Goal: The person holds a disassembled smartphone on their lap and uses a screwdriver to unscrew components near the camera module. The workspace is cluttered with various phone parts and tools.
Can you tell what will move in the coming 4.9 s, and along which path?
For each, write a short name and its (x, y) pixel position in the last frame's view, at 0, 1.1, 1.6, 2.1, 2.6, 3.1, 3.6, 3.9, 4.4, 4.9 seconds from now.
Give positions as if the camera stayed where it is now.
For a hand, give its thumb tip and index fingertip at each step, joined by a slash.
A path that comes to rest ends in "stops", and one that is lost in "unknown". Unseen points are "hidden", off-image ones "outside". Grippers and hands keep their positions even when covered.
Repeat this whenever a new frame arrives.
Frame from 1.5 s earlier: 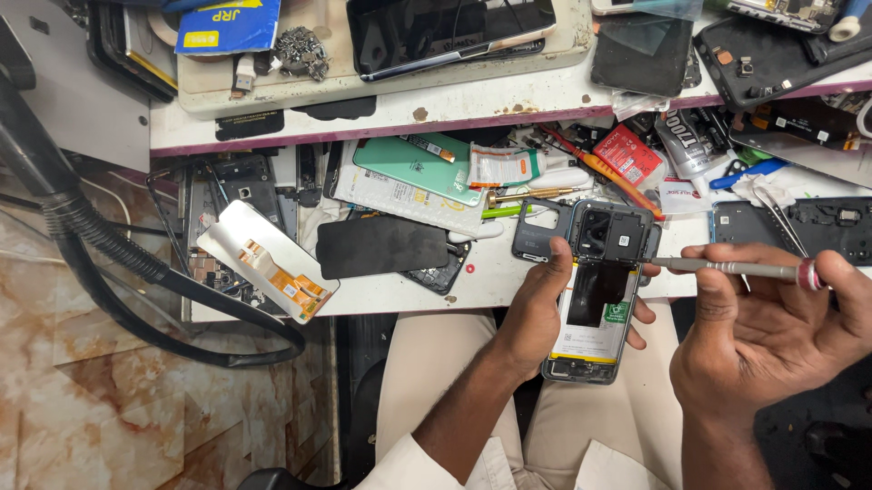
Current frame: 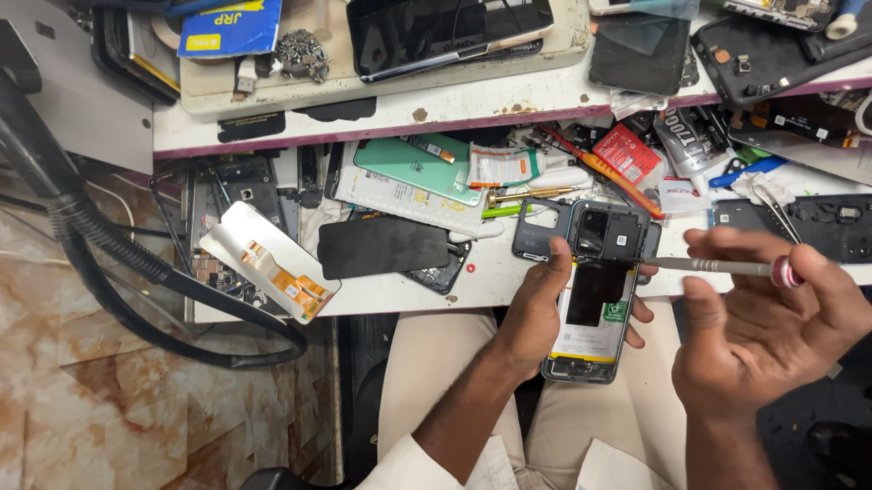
right hand: (693, 273)/(790, 268) (690, 270)/(789, 273) (686, 273)/(786, 280) (694, 272)/(790, 275) (684, 272)/(787, 268) (683, 267)/(782, 265) (673, 272)/(778, 269) (679, 265)/(780, 266) (666, 271)/(776, 270) (670, 268)/(778, 264)

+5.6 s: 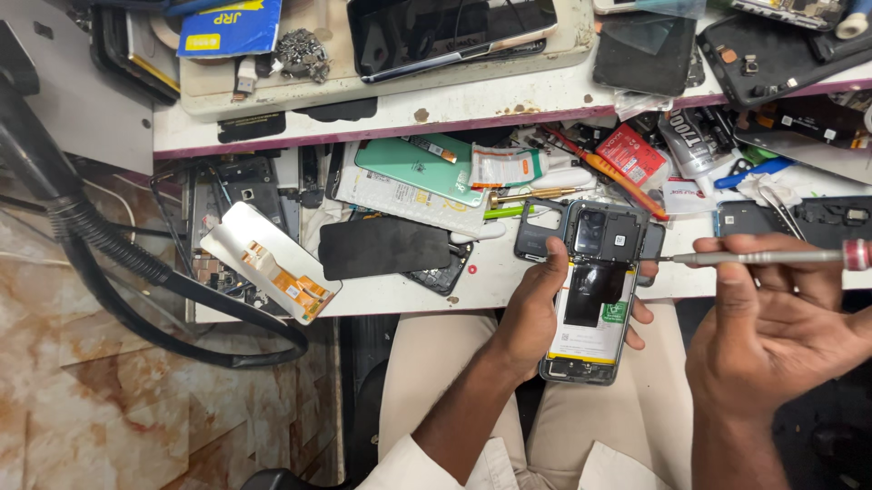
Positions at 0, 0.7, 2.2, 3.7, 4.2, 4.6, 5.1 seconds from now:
disassembled smartphone with exposed battery: (593, 291) (591, 287) (582, 268) (603, 296) stops
silver screwdriver with red cap: (766, 257) (770, 250) (804, 256) (771, 271) (770, 277) stops
left hand: (547, 236)/(636, 251) (549, 238)/(630, 255) (530, 212)/(621, 208) (546, 239)/(648, 252) stops
right hand: (710, 270)/(824, 259) (742, 258)/outside (811, 259)/(820, 258) (737, 282)/(853, 280) (738, 283)/(865, 288) (734, 277)/(863, 284) (736, 285)/(855, 292)

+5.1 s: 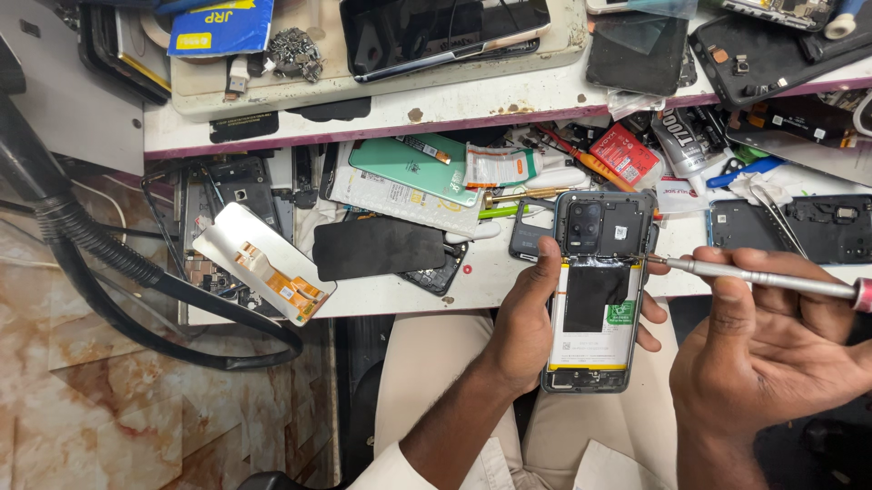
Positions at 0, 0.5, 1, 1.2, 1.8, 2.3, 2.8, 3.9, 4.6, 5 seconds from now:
left hand: (538, 237)/(638, 251) (545, 236)/(638, 263) (541, 239)/(639, 250) (543, 240)/(638, 248) (551, 243)/(639, 264) (557, 248)/(641, 264) (555, 250)/(643, 263) (550, 242)/(646, 264) (549, 248)/(641, 265) (549, 240)/(647, 274)
right hand: (728, 284)/(845, 290) (719, 277)/(844, 272) (729, 278)/(856, 270) (724, 275)/(845, 278) (714, 290)/(836, 305) (713, 291)/(837, 308) (716, 286)/(843, 294) (724, 290)/(827, 299) (712, 283)/(822, 282) (712, 286)/(823, 283)

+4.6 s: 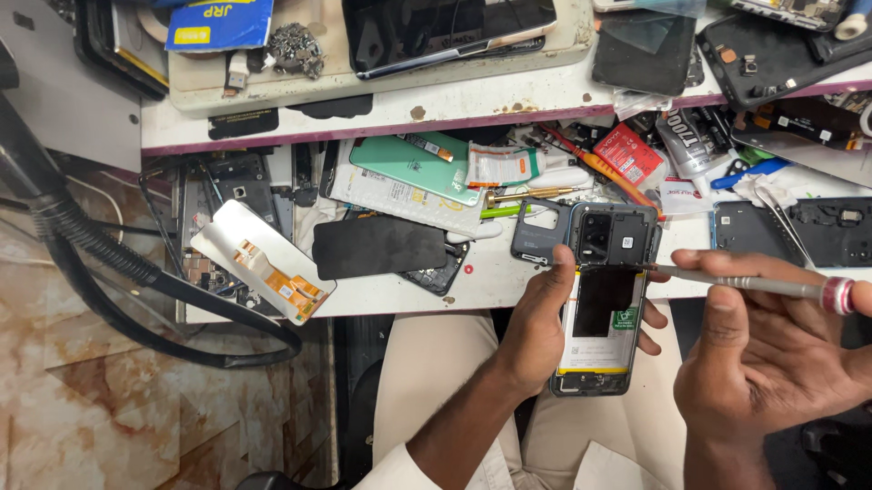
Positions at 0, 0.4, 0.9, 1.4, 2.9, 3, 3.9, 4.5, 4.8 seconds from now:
silver screwdriver with red cap: (752, 283) (743, 282) (745, 281) (771, 282) (764, 286) (766, 286) (728, 269) stops
right hand: (715, 285)/(827, 286) (715, 288)/(828, 286) (711, 292)/(824, 291) (748, 296)/(852, 293) (719, 295)/(852, 304) (725, 291)/(856, 297) (701, 279)/(798, 282) (704, 286)/(805, 278) (689, 285)/(799, 278)

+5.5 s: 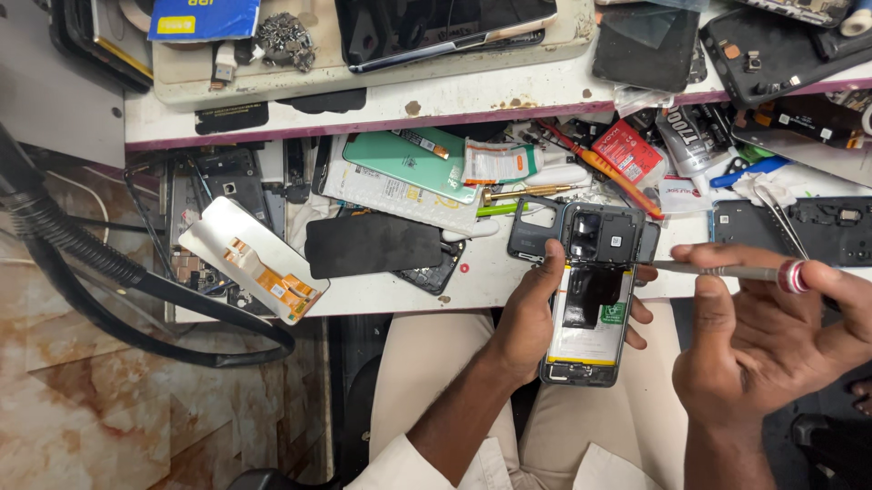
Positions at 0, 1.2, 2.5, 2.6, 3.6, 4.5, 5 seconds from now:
silver screwdriver with red cap: (726, 271) (729, 264) (747, 289) (749, 292) (750, 295) (744, 290) (752, 291)
right hand: (695, 277)/(792, 281) (701, 277)/(800, 272) (735, 293)/(838, 290) (737, 296)/(838, 293) (736, 303)/(836, 301) (737, 300)/(842, 295) (735, 298)/(840, 293)

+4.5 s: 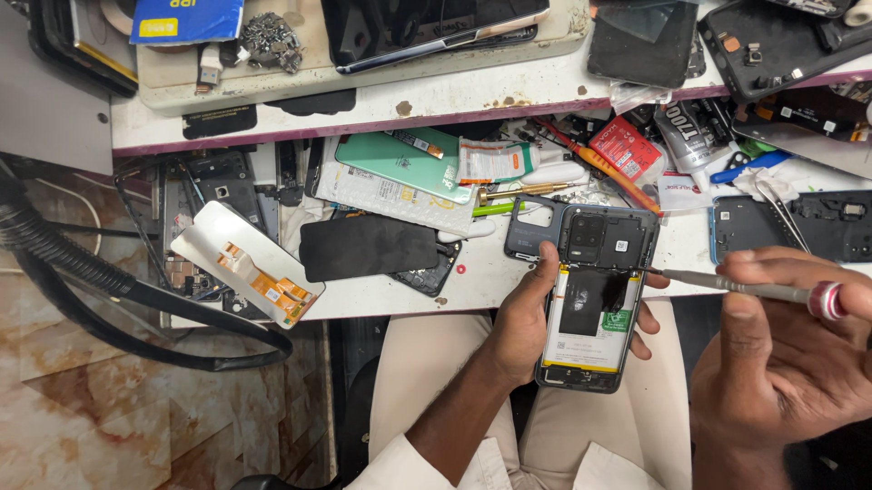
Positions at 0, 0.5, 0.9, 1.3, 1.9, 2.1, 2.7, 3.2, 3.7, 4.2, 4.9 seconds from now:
silver screwdriver with red cap: (745, 287) (753, 289) (753, 287) (755, 281) (756, 280) (755, 284) (752, 280) (754, 278) (765, 277) (759, 275) (757, 274)
right hand: (738, 298)/(845, 293) (736, 296)/(843, 291) (738, 296)/(847, 291) (734, 295)/(844, 286) (730, 293)/(841, 284) (732, 293)/(847, 284) (731, 291)/(847, 281) (728, 287)/(841, 277) (740, 272)/(788, 270) (732, 273)/(772, 271) (723, 274)/(768, 273)

